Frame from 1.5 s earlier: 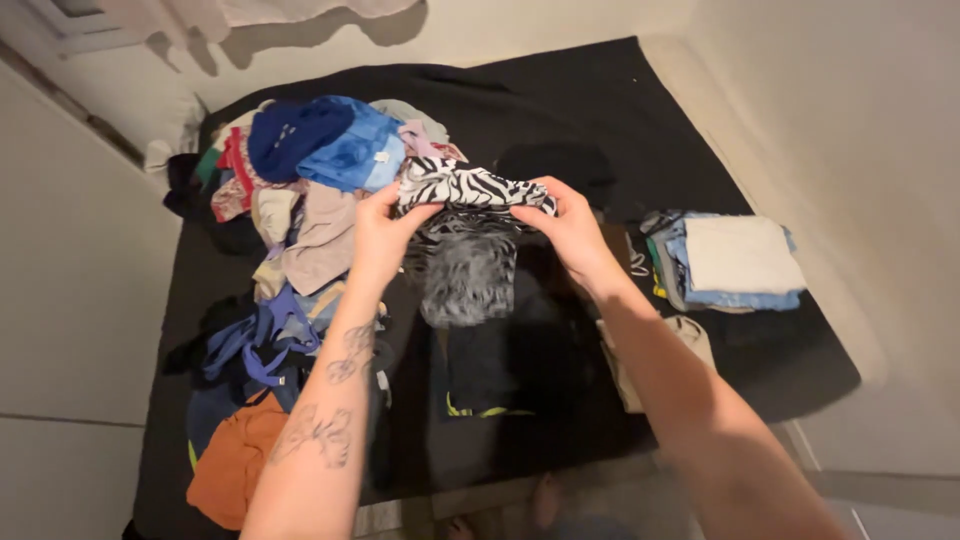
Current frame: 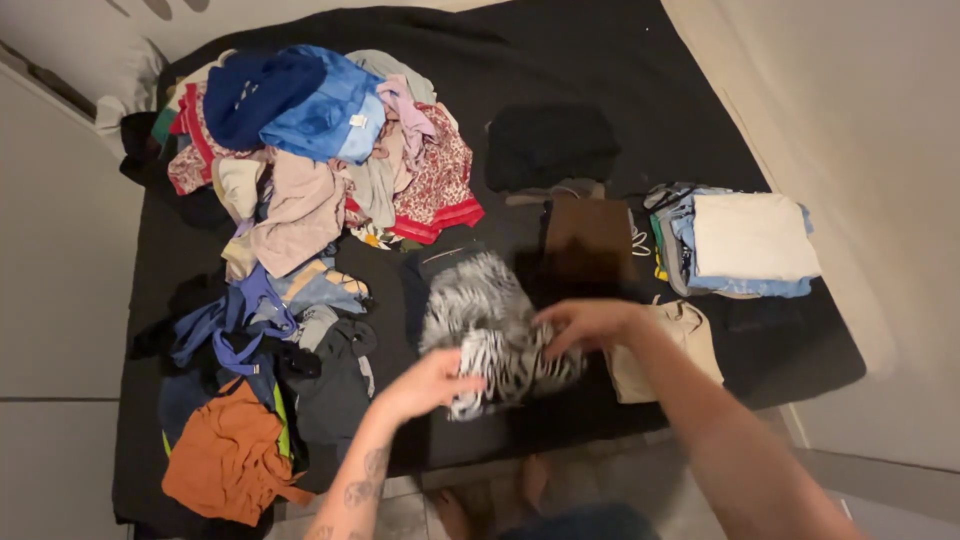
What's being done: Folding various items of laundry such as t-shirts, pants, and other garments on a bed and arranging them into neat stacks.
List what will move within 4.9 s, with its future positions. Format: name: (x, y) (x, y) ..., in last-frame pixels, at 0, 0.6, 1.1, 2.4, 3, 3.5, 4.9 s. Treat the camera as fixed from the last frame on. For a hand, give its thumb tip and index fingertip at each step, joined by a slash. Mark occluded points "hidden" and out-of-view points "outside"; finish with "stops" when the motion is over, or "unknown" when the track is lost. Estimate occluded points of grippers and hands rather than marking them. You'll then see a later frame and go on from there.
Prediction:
dark gray garment: (330, 382) (330, 382) (330, 382) (263, 334) (318, 368) (387, 343) (616, 334)
left hand: (488, 386)/(473, 382) (481, 371)/(474, 366) (394, 299)/(397, 295) (287, 319)/(289, 301) (279, 329)/(296, 302) (343, 329)/(350, 294) (561, 346)/(564, 340)
right hand: (549, 364)/(524, 332) (517, 336)/(522, 316) (487, 261)/(500, 234) (310, 359)/(312, 331) (388, 297)/(386, 302) (491, 303)/(459, 301) (668, 309)/(633, 303)

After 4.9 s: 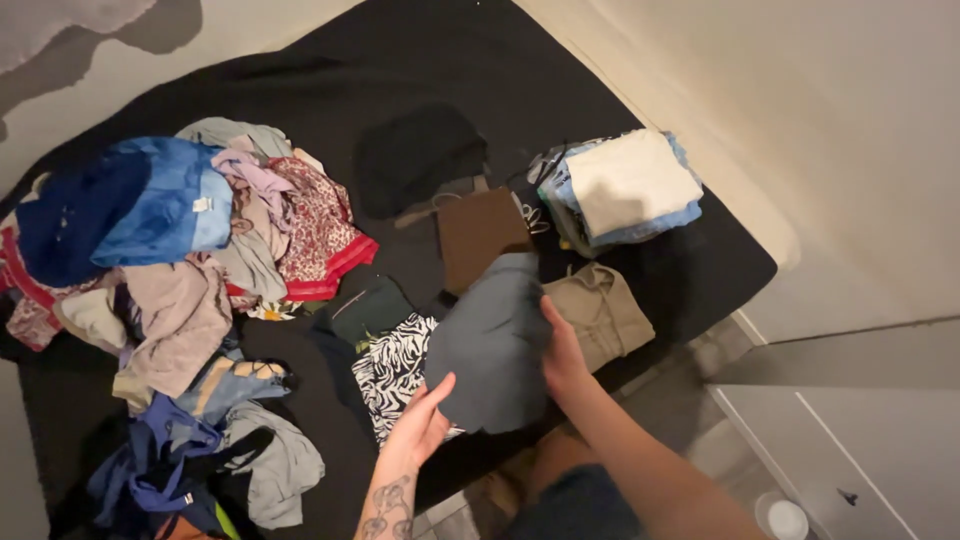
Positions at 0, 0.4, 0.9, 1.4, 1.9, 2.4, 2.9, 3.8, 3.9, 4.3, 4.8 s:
dark gray garment: (492, 348) (536, 285) (577, 157) (571, 142) (628, 160) (634, 199) (602, 193) (560, 158) (547, 147) (509, 112) (505, 158)
left hand: (451, 376)/(459, 365) (440, 311)/(491, 302) (494, 185)/(523, 182) (531, 169)/(530, 172) (572, 181)/(567, 182) (556, 201)/(568, 213) (557, 186)/(536, 198) (515, 184)/(493, 187) (501, 171)/(478, 175) (457, 139)/(441, 143) (460, 173)/(443, 178)
right hand: (544, 298)/(512, 303) (597, 245)/(560, 246) (601, 149)/(582, 151) (609, 131)/(591, 130) (686, 117)/(636, 117) (694, 151)/(659, 162) (652, 168)/(636, 183) (615, 173)/(598, 138) (591, 111)/(586, 121) (562, 73)/(554, 93) (562, 143)/(552, 143)

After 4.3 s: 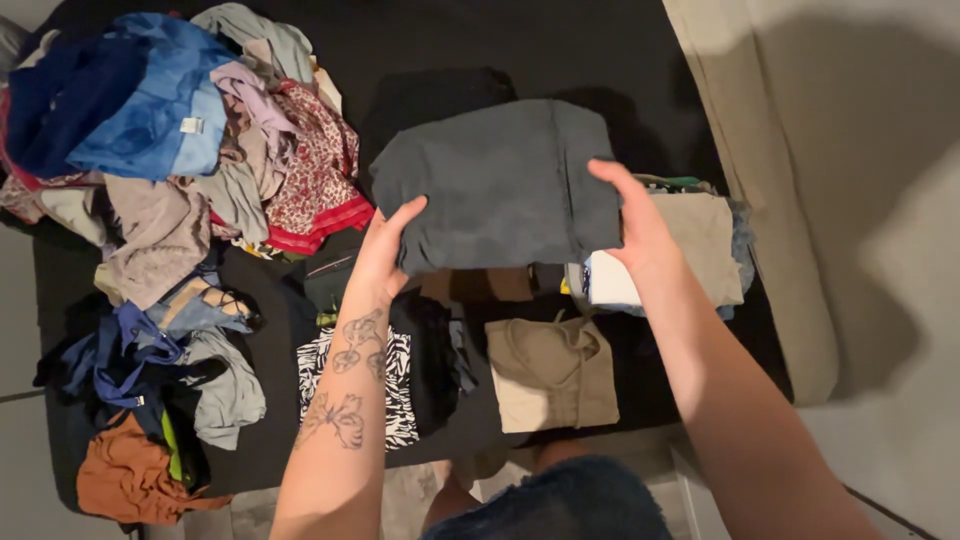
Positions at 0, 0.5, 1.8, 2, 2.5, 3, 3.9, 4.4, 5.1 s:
dark gray garment: (495, 186) (496, 218) (497, 255) stops
orange garment: (132, 472) (132, 472) (132, 472) (111, 477) (105, 485) outside outside (10, 480) (210, 433)
left hand: (426, 193)/(416, 181) (431, 221)/(420, 208) (187, 434)/(176, 438) (167, 449)/(136, 430) (155, 462)/(149, 441) (48, 474)/(48, 426) (31, 419)/(12, 403) (79, 431)/(66, 398) (200, 420)/(190, 410)
right hand: (579, 158)/(568, 170) (571, 217)/(566, 202) (198, 405)/(194, 393) (163, 419)/(157, 410) (132, 440)/(126, 429) (86, 470)/(81, 412) (66, 418)/(38, 387) (147, 422)/(136, 370) (337, 387)/(323, 357)

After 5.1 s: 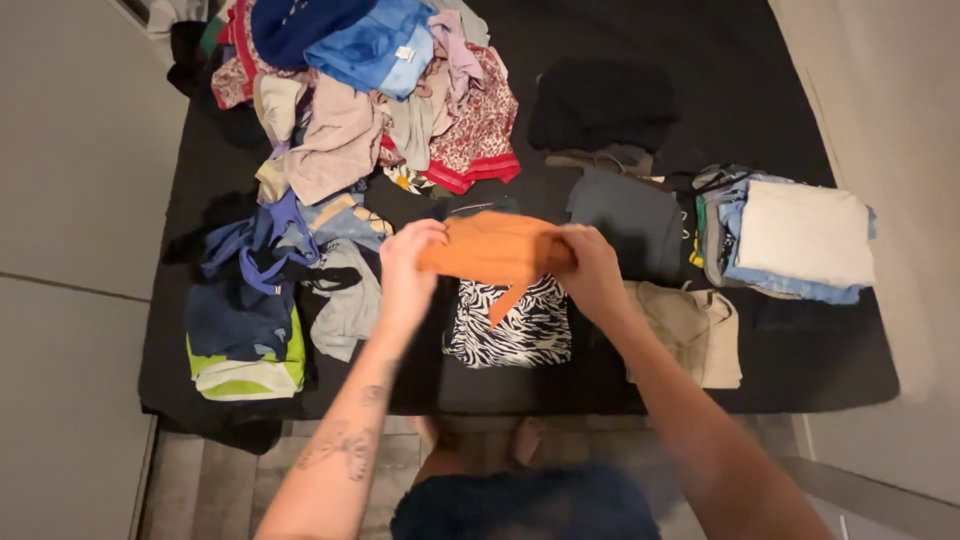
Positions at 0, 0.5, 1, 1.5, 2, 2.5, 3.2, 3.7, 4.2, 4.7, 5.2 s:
orange garment: (495, 252) (516, 303) (520, 311) stops
dark blue denim garment: (237, 320) (237, 320) (237, 320) (237, 320) (253, 319) (221, 302) (332, 256) (496, 253) (503, 302) (537, 298) (537, 298)
lime green shorts with white trim: (246, 369) (246, 369) (246, 369) (246, 369) (246, 369) (246, 369) (246, 369) (246, 369) (246, 369) (246, 369) (252, 334)
left hand: (429, 270)/(445, 248) (463, 389)/(468, 381) (324, 355)/(327, 348) (242, 343)/(250, 346) (227, 321)/(254, 341) (186, 290)/(202, 300) (288, 247)/(306, 247) (463, 272)/(470, 264) (459, 344)/(434, 358) (279, 372)/(270, 388) (226, 351)/(200, 361)
right hand: (551, 268)/(550, 236) (540, 340)/(538, 321) (412, 336)/(402, 324) (321, 368)/(316, 358) (279, 329)/(315, 334) (261, 305)/(273, 306) (383, 244)/(395, 255) (533, 259)/(542, 261) (540, 313)/(551, 279) (422, 321)/(431, 286) (290, 362)/(324, 340)

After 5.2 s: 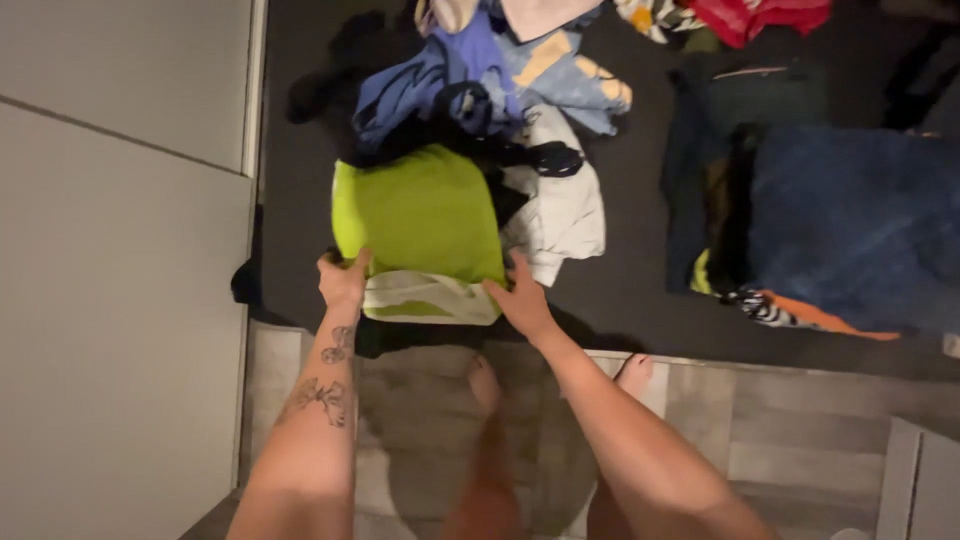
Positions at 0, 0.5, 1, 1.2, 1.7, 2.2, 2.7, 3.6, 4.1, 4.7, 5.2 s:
lime green shorts with white trim: (420, 234) (410, 235) (525, 271) (816, 244) (809, 230) (834, 226) stops
black fabric garment: hidden hidden hidden hidden (413, 248) (413, 248) (413, 248) (413, 248) (413, 254) (696, 229) (938, 225)
left hand: (371, 250)/(331, 257) (383, 245)/(372, 242) (506, 249)/(490, 212) (782, 218)/(770, 146) (767, 162)/(800, 110) (834, 298)/(848, 249) (636, 232)/(620, 197) (378, 252)/(348, 247) (385, 220)/(355, 225) (639, 241)/(643, 167) (838, 179)/(794, 121)
right hand: (481, 279)/(511, 251) (443, 263)/(460, 266) (589, 272)/(586, 245) (914, 259)/(933, 186) (693, 339)/(685, 340) (873, 244)/(889, 209) (837, 231)/(874, 182) (463, 284)/(478, 250) (468, 255)/(480, 265) (881, 167)/(807, 160) outside

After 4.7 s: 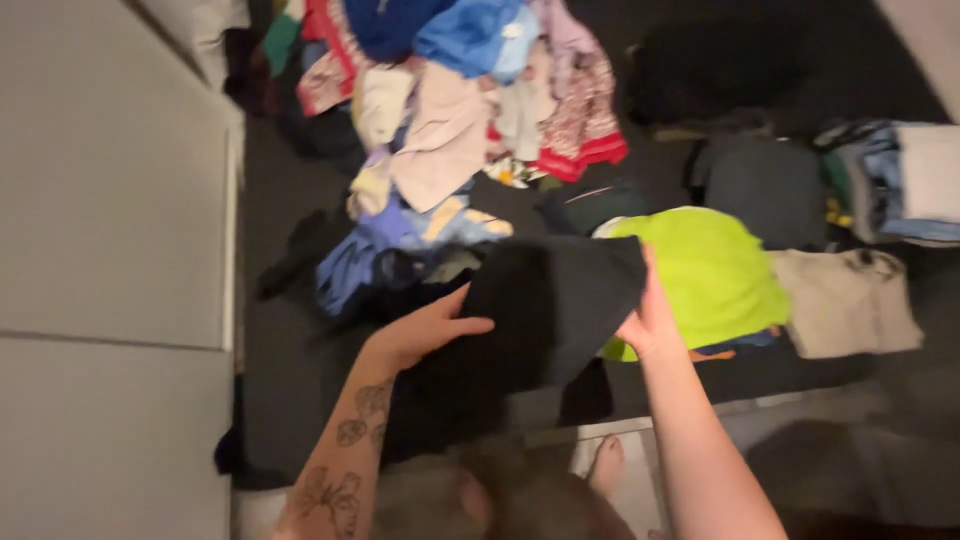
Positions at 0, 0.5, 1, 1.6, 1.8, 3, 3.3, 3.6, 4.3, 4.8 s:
black fabric garment: (540, 312) (681, 274) (678, 290) (698, 281) (698, 281) (698, 281) (698, 281) hidden hidden hidden
black leather-look garment: hidden (385, 386) (385, 386) (385, 386) (385, 386) (437, 374) (619, 313) (786, 256) (692, 277) (692, 277)
left hand: (500, 329)/(501, 278) (619, 259)/(589, 228) (593, 298)/(555, 287) (397, 349)/(381, 357) (356, 384)/(331, 392) (428, 389)/(413, 348) (635, 349)/(617, 282) (752, 269)/(689, 232) (615, 325)/(590, 294) (413, 363)/(381, 358)
right hand: (646, 245)/(603, 250) (734, 267)/(734, 228) (784, 309)/(817, 280) (594, 297)/(598, 254) (516, 346)/(511, 307) (473, 348)/(476, 345) (625, 302)/(602, 299) (841, 265)/(823, 257) (694, 292)/(694, 254) (514, 307)/(504, 272)

